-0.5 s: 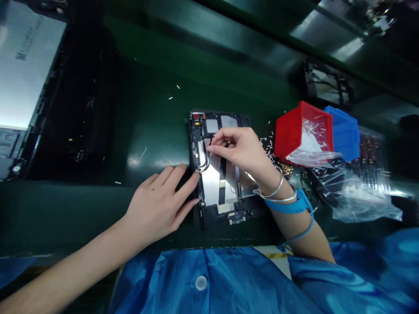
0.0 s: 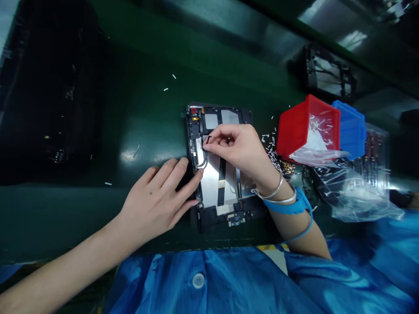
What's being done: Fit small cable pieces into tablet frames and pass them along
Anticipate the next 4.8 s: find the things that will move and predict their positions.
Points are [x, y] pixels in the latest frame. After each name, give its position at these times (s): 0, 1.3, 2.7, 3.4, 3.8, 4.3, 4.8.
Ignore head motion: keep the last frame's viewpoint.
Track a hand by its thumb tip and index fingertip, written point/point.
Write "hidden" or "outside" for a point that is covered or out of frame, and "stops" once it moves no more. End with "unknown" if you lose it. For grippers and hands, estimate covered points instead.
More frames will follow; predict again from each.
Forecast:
thin curved black cable: [205, 155] [205, 160] [206, 158] [203, 155] [207, 160] [213, 155] [214, 155]
left hand: [195, 195]/[200, 171] [196, 164]/[206, 146] [193, 221]/[197, 197] [190, 206]/[192, 188] [191, 197]/[194, 181] [222, 158]/[215, 159] unknown
right hand: [203, 147]/[206, 148] [224, 157]/[216, 158] [254, 190]/[257, 184] [207, 169]/[206, 179] [215, 157]/[213, 161] [248, 165]/[243, 170] [351, 206]/[344, 201]

